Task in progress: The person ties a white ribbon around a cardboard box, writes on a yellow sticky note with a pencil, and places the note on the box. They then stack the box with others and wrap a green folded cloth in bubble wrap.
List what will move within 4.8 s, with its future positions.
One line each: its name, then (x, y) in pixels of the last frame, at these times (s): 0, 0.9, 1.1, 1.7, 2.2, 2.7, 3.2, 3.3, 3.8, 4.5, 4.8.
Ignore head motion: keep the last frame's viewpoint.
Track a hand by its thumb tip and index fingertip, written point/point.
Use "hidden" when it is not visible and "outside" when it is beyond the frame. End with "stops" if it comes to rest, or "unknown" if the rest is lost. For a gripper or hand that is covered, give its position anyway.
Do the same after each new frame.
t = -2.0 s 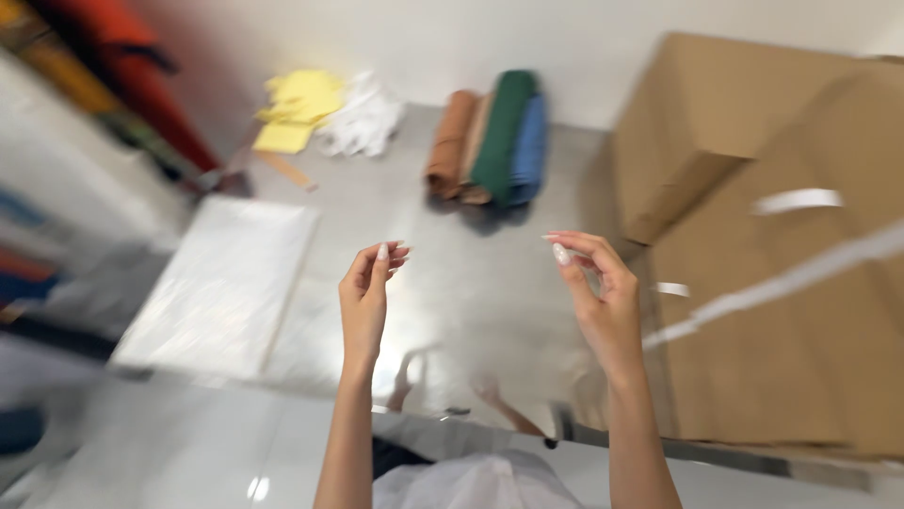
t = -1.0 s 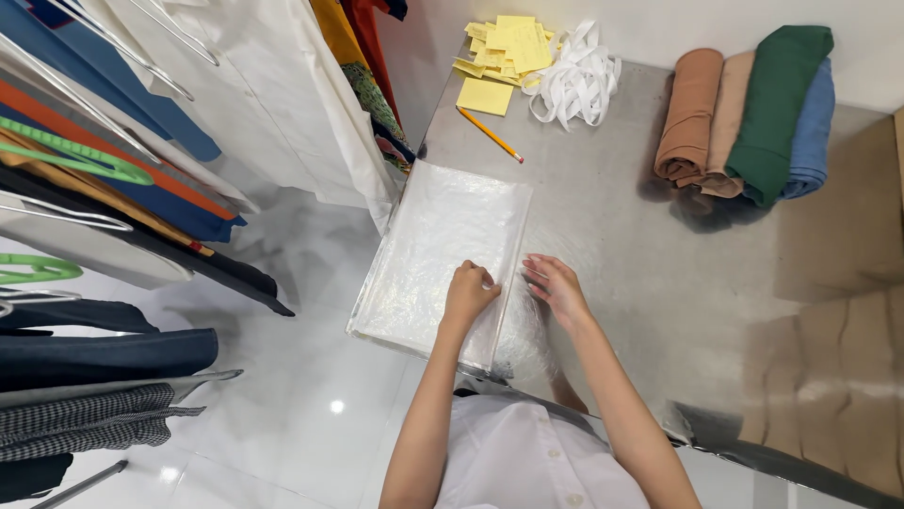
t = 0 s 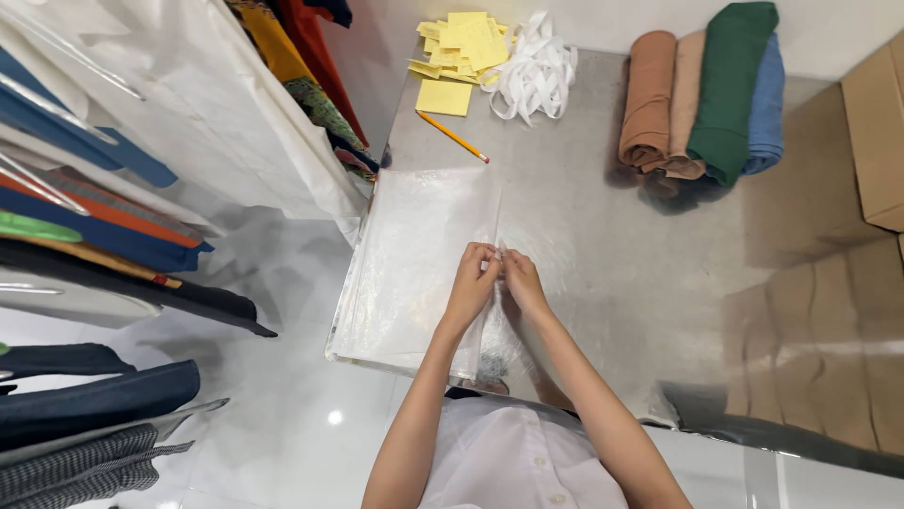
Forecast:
clear plastic bag: (421, 271) (504, 268) (552, 278) (571, 288) (574, 290) (578, 291) (575, 286) (578, 282) (592, 273) (590, 264) (581, 274)
rolled green cloth: (732, 92) (732, 92) (732, 92) (732, 92) (732, 92) (732, 92) (732, 92) (732, 92) (734, 88) (756, 121) (820, 240)
left hand: (500, 259)/(499, 270) (543, 260)/(541, 273) (616, 273)/(610, 277) (694, 293)/(670, 288) (674, 287)/(671, 292) (703, 280)/(673, 289) (663, 248)/(658, 254) (655, 239)/(650, 246) (678, 229)/(668, 236) (666, 227)/(662, 236) (682, 249)/(664, 249)
right hand: (500, 254)/(491, 257) (591, 239)/(586, 232) (659, 254)/(650, 248) (695, 286)/(684, 279) (691, 282)/(690, 275) (676, 278)/(676, 272) (677, 267)/(682, 266) (685, 259)/(686, 260) (710, 111)/(741, 103) (743, 131)/(744, 109) (794, 221)/(769, 207)

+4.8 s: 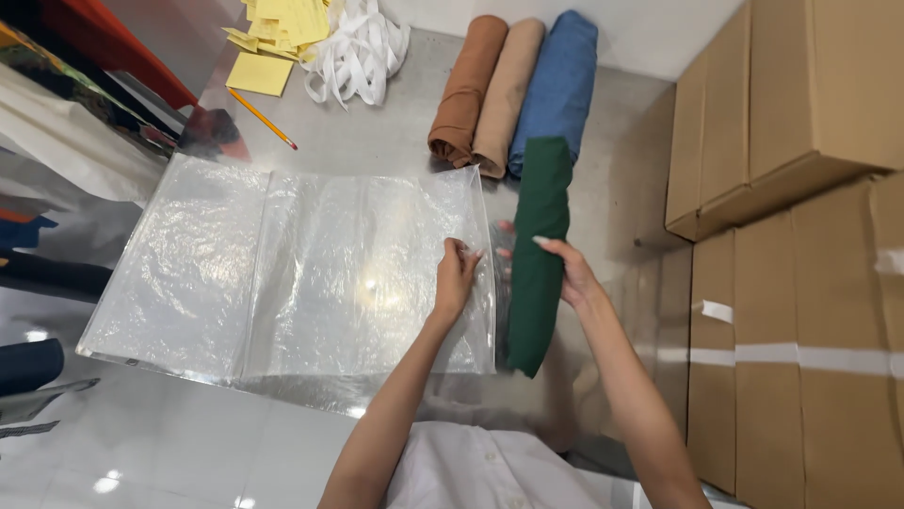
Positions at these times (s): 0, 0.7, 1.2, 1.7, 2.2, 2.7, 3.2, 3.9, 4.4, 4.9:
clear plastic bag: (370, 274) (374, 284) (374, 292) (391, 291) (408, 315) (349, 442) (350, 466) (393, 420) (421, 361) (413, 363)
rolled green cloth: (538, 256) (525, 330) (537, 333) (456, 271) (397, 296) (377, 318) (388, 274) (351, 346) (389, 283) (393, 289)
left hand: (479, 252)/(465, 251) (463, 269)/(467, 261) (465, 267)/(467, 268) (503, 276)/(503, 277) (496, 339)/(494, 340) (419, 507)/(424, 508) outside (428, 505)/(432, 489) (389, 449)/(386, 434) (317, 381)/(314, 377)
right hand: (523, 235)/(517, 216) (503, 319)/(493, 294) (491, 318)/(496, 288) (455, 237)/(448, 239) (426, 221)/(422, 218) (390, 270)/(419, 287) (409, 262)/(418, 256) (493, 506)/(474, 496) (505, 384)/(526, 363) (505, 354)/(513, 350)

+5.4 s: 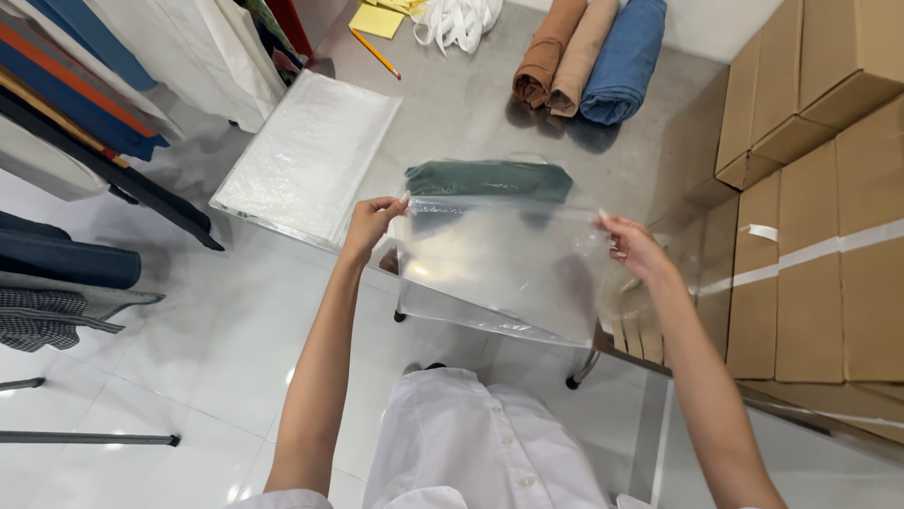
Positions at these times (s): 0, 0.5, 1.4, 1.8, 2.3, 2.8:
clear plastic bag: (499, 247) (494, 164) (486, 208) (479, 205) (479, 195) (480, 195)
rolled green cloth: (489, 187) (496, 144) (487, 184) (478, 179) (475, 171) (478, 169)
left hand: (409, 198)/(408, 206) (404, 87)/(406, 96) (413, 194)/(403, 202) (398, 202)/(393, 204) (472, 206)/(478, 175) (467, 215)/(474, 187)
right hand: (599, 216)/(594, 220) (621, 117)/(620, 125) (568, 202)/(568, 212) (551, 185)/(559, 185) (474, 211)/(469, 184) (477, 217)/(477, 187)

